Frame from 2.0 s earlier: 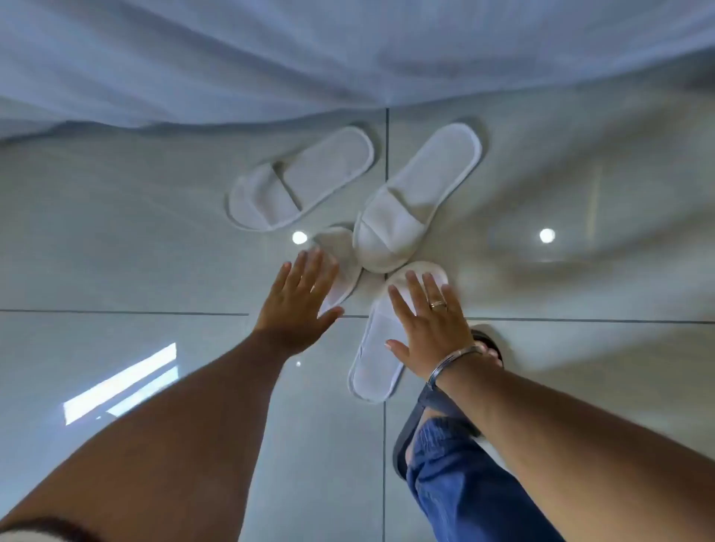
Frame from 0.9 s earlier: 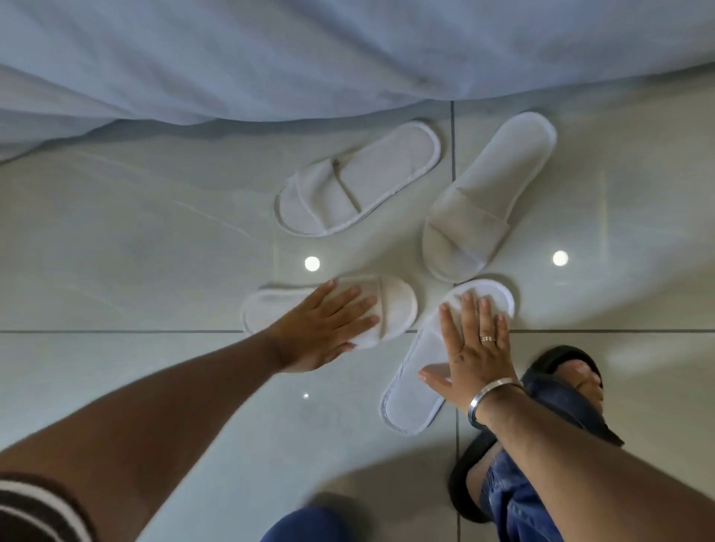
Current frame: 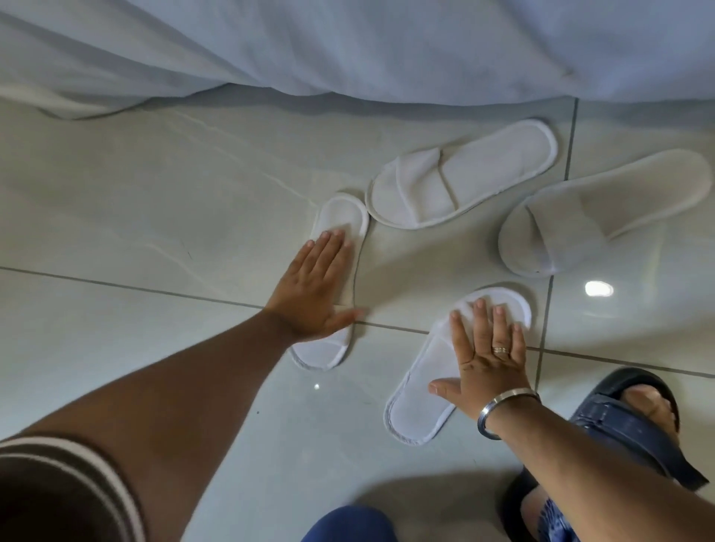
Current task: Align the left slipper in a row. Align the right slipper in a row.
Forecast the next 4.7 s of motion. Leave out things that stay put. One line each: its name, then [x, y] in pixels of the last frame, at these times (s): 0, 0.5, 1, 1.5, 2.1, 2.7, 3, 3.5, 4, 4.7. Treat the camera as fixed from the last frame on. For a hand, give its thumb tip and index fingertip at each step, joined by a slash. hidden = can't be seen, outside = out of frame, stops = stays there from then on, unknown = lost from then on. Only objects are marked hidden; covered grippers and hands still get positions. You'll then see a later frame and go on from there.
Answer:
white slipper: [331, 282] [332, 281] [332, 283] [307, 287] [280, 245] [276, 245] [274, 243] [272, 238] [287, 206] hidden
white slipper: [454, 364] [440, 318] [430, 304] [386, 306] [349, 253] [345, 234] [345, 235] [341, 239] [317, 237] [317, 237]
white slipper: [461, 175] [461, 175] [461, 175] [461, 175] [461, 175] [461, 175] [461, 175] [461, 175] [454, 143] [642, 215]
white slipper: [603, 211] [603, 211] [603, 211] [603, 211] [603, 211] [603, 211] [603, 211] [603, 211] [603, 211] outside
left hand: [361, 311]/[341, 249] [353, 287]/[342, 242] [354, 286]/[343, 241] [328, 315]/[306, 250] [281, 301]/[267, 212] [272, 308]/[258, 214] [272, 304]/[257, 209] [292, 292]/[261, 201] [477, 178]/[464, 133] [639, 244]/[626, 221]
right hand: [430, 394]/[457, 311] [449, 312]/[495, 280] [445, 308]/[460, 325] [391, 365]/[393, 296] [328, 304]/[339, 227] [320, 287]/[334, 213] [319, 289]/[334, 215] [331, 279]/[339, 203] [618, 241]/[640, 195] outside

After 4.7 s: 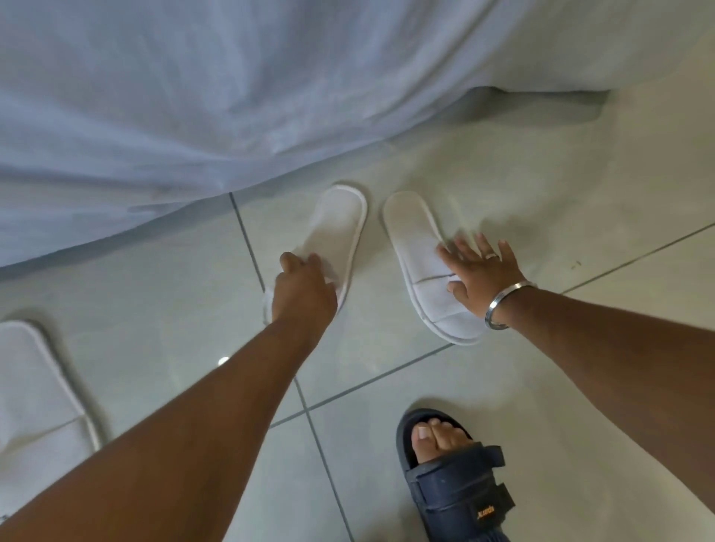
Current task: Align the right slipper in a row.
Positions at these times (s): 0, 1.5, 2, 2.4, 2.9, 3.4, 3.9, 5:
white slipper: [321, 257] [388, 375] [462, 367] [505, 339] [491, 275] [483, 260] [504, 243] [495, 244]
white slipper: [431, 268] [442, 255] [384, 219] [367, 222] [390, 301] [420, 278] [445, 263] [445, 253]
left hand: [325, 282]/[312, 267] [449, 278]/[451, 241] [407, 260]/[385, 208] [394, 265]/[371, 211] [422, 358]/[389, 280] [451, 333]/[418, 252] [475, 328]/[440, 251] [470, 320]/[440, 241]
right hand: [451, 278]/[442, 240] [417, 423]/[385, 384] [511, 443]/[490, 384] [529, 416]/[522, 358] [489, 347]/[492, 296] [488, 318]/[491, 267] [508, 305]/[511, 259] [518, 314]/[510, 271]

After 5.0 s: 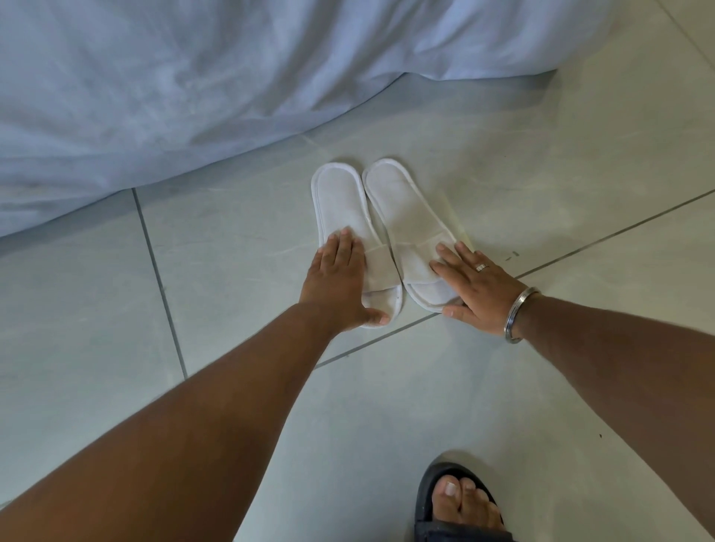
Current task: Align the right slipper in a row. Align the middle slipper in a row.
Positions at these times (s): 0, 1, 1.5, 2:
white slipper: [355, 245] [332, 250] hidden hidden
left hand: [386, 317]/[352, 233] [233, 375]/[175, 293] outside outside
right hand: [447, 310]/[438, 265] [342, 376]/[322, 311] outside outside

